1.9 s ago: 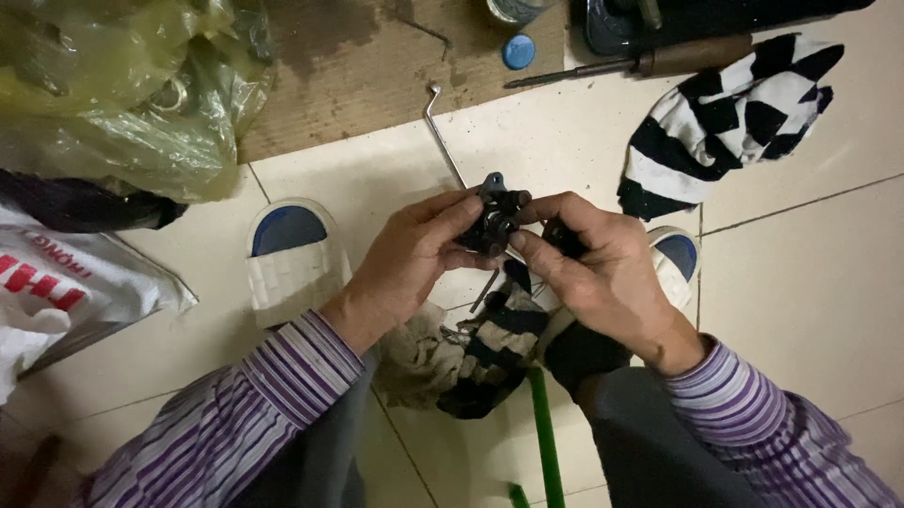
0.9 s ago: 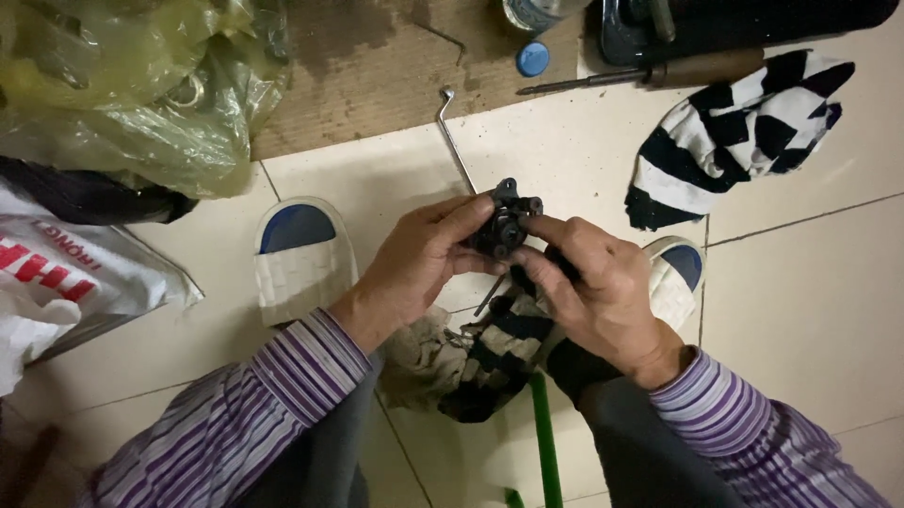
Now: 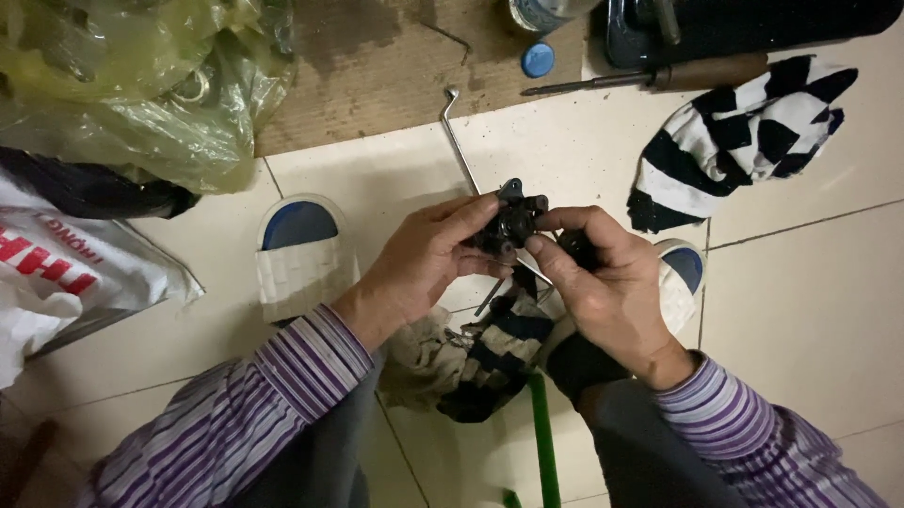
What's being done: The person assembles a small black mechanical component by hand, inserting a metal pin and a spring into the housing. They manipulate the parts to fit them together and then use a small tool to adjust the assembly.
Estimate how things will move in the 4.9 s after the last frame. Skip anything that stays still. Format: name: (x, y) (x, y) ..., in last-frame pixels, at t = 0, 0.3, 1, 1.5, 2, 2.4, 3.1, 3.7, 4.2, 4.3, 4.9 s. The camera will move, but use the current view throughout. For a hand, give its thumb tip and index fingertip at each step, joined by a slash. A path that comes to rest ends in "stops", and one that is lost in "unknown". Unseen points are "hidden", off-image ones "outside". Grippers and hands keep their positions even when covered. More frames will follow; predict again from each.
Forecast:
black mechanical housing (brake caliper): (508, 223) (511, 225) (506, 225) (510, 222) (507, 222) (509, 224) (506, 225) (508, 226) (513, 218) (517, 219) (589, 228)
small black lever arm: (578, 248) (576, 255) (570, 263) (575, 266) (569, 267) (561, 265) (555, 264) (555, 260) (560, 257) (567, 260) (654, 304)
left hand: (490, 198)/(509, 200) (491, 201)/(511, 204) (486, 199)/(505, 192) (479, 191)/(505, 201) (482, 191)/(506, 196) (488, 194)/(509, 199) (492, 198)/(507, 199) (495, 197)/(511, 198) (499, 191)/(516, 185) (506, 198)/(519, 186) (581, 228)/(586, 188)
right hand: (533, 246)/(538, 227) (531, 243)/(534, 228) (541, 247)/(542, 241) (546, 250)/(545, 245) (542, 249)/(543, 242) (531, 246)/(538, 240) (527, 245)/(534, 240) (536, 252)/(536, 242) (529, 252)/(546, 244) (538, 248)/(553, 246) (615, 271)/(624, 249)

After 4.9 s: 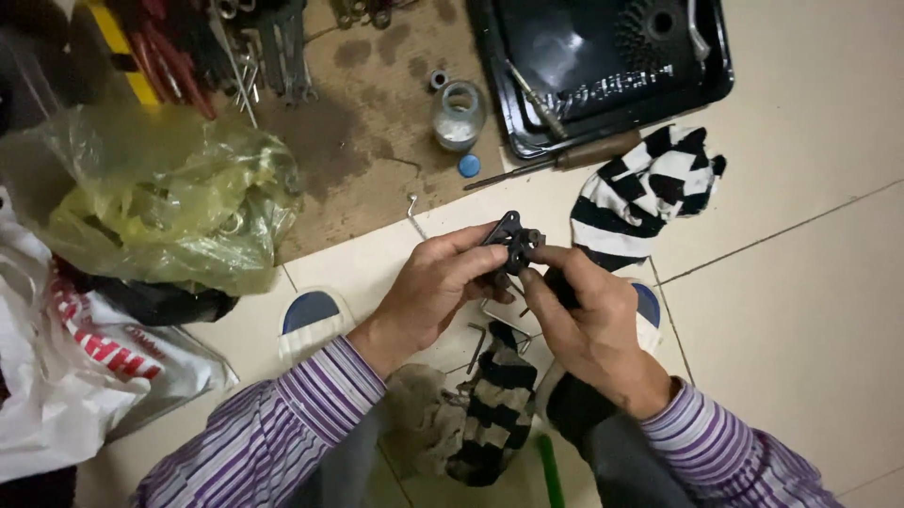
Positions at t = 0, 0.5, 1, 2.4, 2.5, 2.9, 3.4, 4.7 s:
black mechanical housing (brake caliper): (508, 248) (527, 256) (531, 257) (522, 254) (521, 255) (522, 253) (515, 253) (499, 251)
small black lever arm: (559, 286) (576, 295) (576, 297) (563, 291) (561, 291) (563, 289) (566, 287) (555, 282)
left hand: (503, 249)/(512, 227) (522, 255)/(534, 235) (521, 267)/(536, 232) (501, 268)/(519, 241) (499, 265)/(517, 239) (511, 268)/(524, 237) (514, 258)/(520, 240) (495, 252)/(503, 238)
right hand: (527, 270)/(527, 253) (547, 274)/(542, 260) (544, 276)/(542, 262) (542, 274)/(536, 263) (541, 275)/(532, 262) (543, 269)/(539, 268) (532, 274)/(537, 260) (512, 279)/(523, 245)

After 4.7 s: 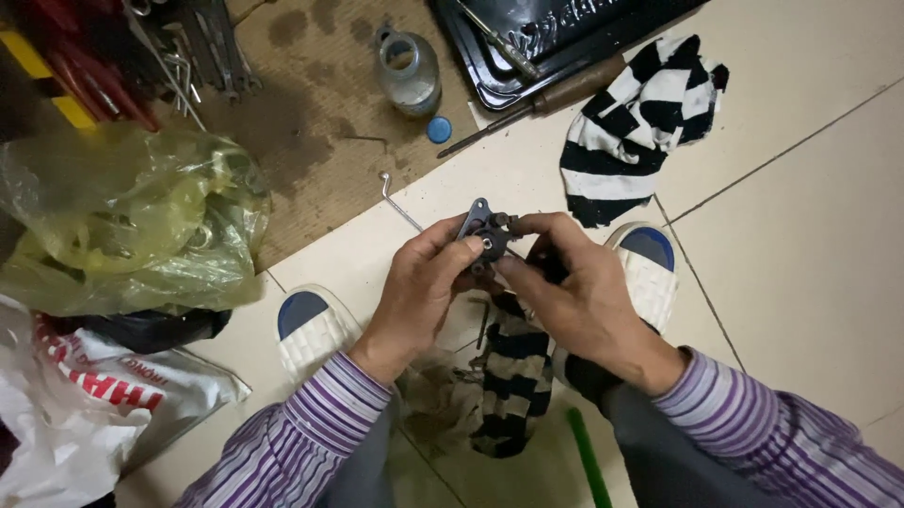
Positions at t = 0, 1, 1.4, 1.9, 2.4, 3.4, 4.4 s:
black mechanical housing (brake caliper): (484, 237) (459, 222) (459, 223) (465, 223) stops
small black lever arm: (549, 262) (519, 247) (507, 242) (500, 240) (495, 244) (484, 238) (480, 248)
left hand: (480, 240)/(490, 221) (457, 231)/(458, 208) (457, 231)/(455, 211) (466, 229)/(463, 213) (467, 229)/(462, 212) (468, 231)/(467, 216) (465, 235)/(463, 223)
right hand: (501, 266)/(509, 227) (532, 251)/(511, 232) (525, 240)/(503, 225) (515, 240)/(497, 223) (509, 243)/(493, 223) (493, 256)/(491, 226) (479, 256)/(482, 234)

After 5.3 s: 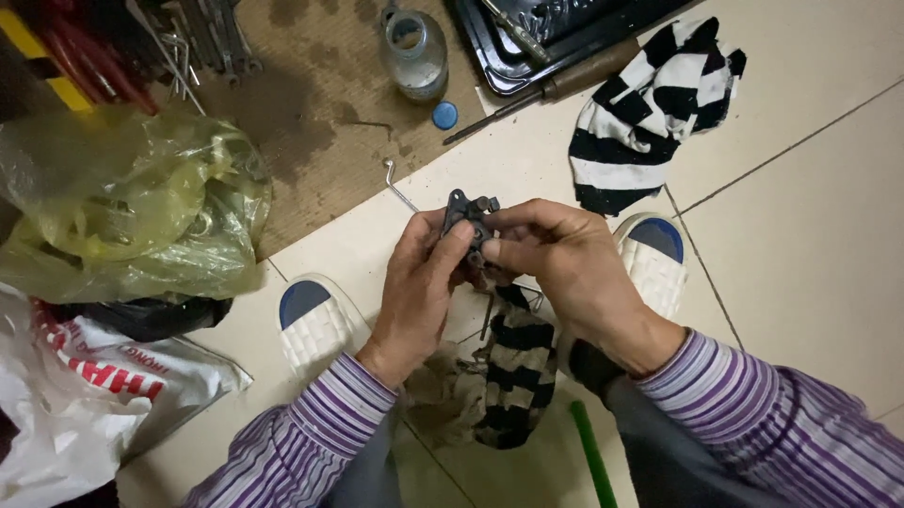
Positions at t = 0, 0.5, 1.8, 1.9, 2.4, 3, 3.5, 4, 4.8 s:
black mechanical housing (brake caliper): (469, 227) (467, 231) (469, 232) (468, 231) (468, 233) (471, 238) (471, 237) (467, 238) (490, 241)
left hand: (465, 227)/(472, 225) (461, 225)/(467, 228) (469, 226)/(465, 230) (465, 224)/(464, 228) (468, 226)/(466, 226) (475, 230)/(472, 228) (471, 230)/(475, 227) (470, 239)/(469, 231) (509, 260)/(484, 212)
right hand: (481, 250)/(486, 223) (477, 247)/(483, 230) (485, 251)/(488, 232) (483, 252)/(485, 231) (484, 254)/(485, 238) (483, 257)/(486, 238) (479, 261)/(493, 209) (471, 255)/(479, 215) (515, 266)/(502, 206)

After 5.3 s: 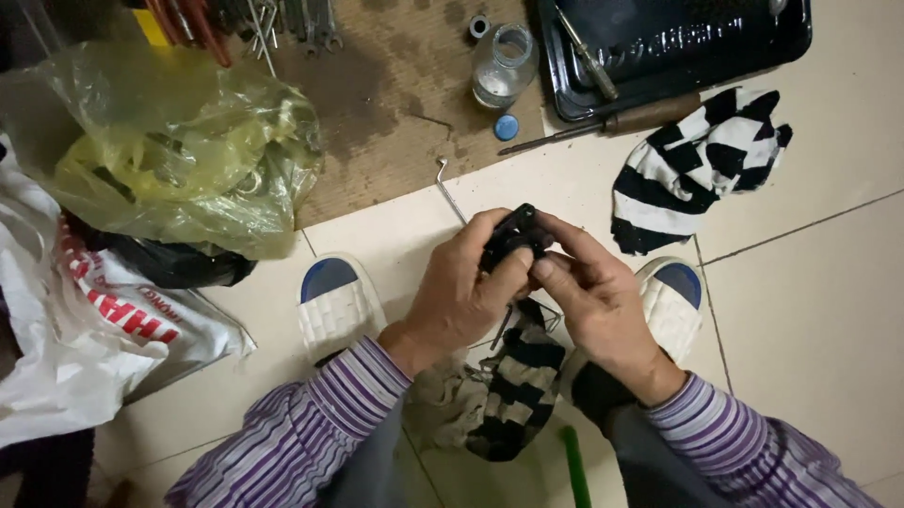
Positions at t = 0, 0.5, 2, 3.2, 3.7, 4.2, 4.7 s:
black mechanical housing (brake caliper): (514, 238) (506, 237) (512, 254) (490, 239) (476, 238) (497, 247) (500, 253)
small black lever arm: hidden hidden (529, 261) hidden (487, 259) (500, 265) (500, 270)
left hand: (532, 252)/(528, 221) (525, 249)/(516, 226) (535, 259)/(521, 253) (502, 230)/(492, 237) (485, 227)/(482, 237) (504, 241)/(505, 242) (487, 242)/(499, 240)
right hand: (540, 271)/(538, 216) (524, 283)/(530, 219) (519, 269)/(519, 232) (499, 276)/(503, 250) (488, 266)/(489, 242) (494, 273)/(501, 225) (502, 274)/(501, 228)

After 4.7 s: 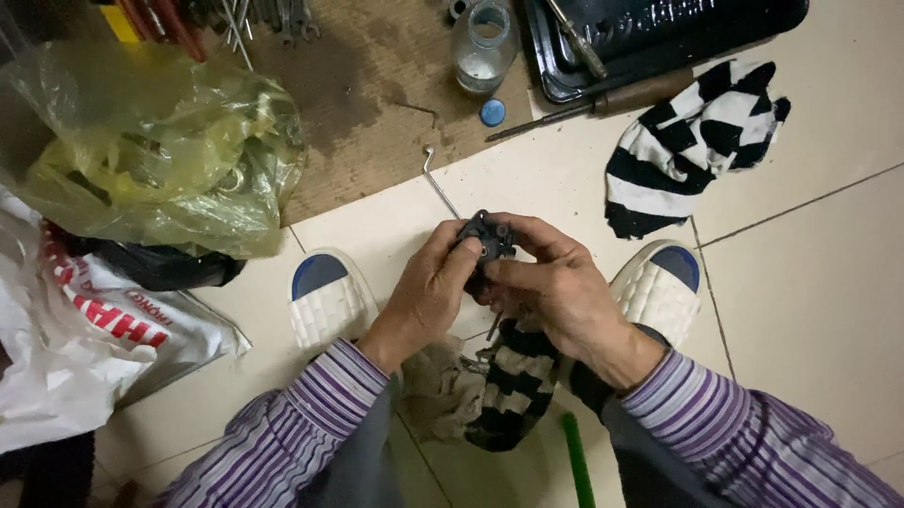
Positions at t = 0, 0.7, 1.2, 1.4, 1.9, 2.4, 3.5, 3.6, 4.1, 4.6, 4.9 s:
black mechanical housing (brake caliper): (486, 247) (469, 242) (453, 238) (455, 235) (460, 225) (458, 215) (462, 221) (460, 219) (460, 217) (462, 227) (464, 223)
small black lever arm: (486, 264) (472, 259) (453, 255) (454, 253) (460, 241) (460, 231) (469, 240) (467, 240) (467, 241) stops
left hand: (472, 236)/(485, 233) (458, 219)/(475, 237) (439, 227)/(458, 237) (439, 222)/(460, 220) (446, 213)/(465, 220) (443, 195)/(463, 217) (452, 206)/(466, 217) (449, 207)/(465, 217) (451, 202)/(467, 215) (452, 211)/(467, 226) (451, 209)/(467, 223)
right hand: (488, 269)/(487, 221) (516, 232)/(523, 188) (648, 67)/(649, 53) (639, 47)/(639, 25) (642, 44)/(637, 26) (607, 45)/(616, 31) (469, 217)/(468, 219) (472, 219)/(467, 216) (461, 207)/(453, 203) (463, 210)/(465, 219) (461, 207)/(466, 225)

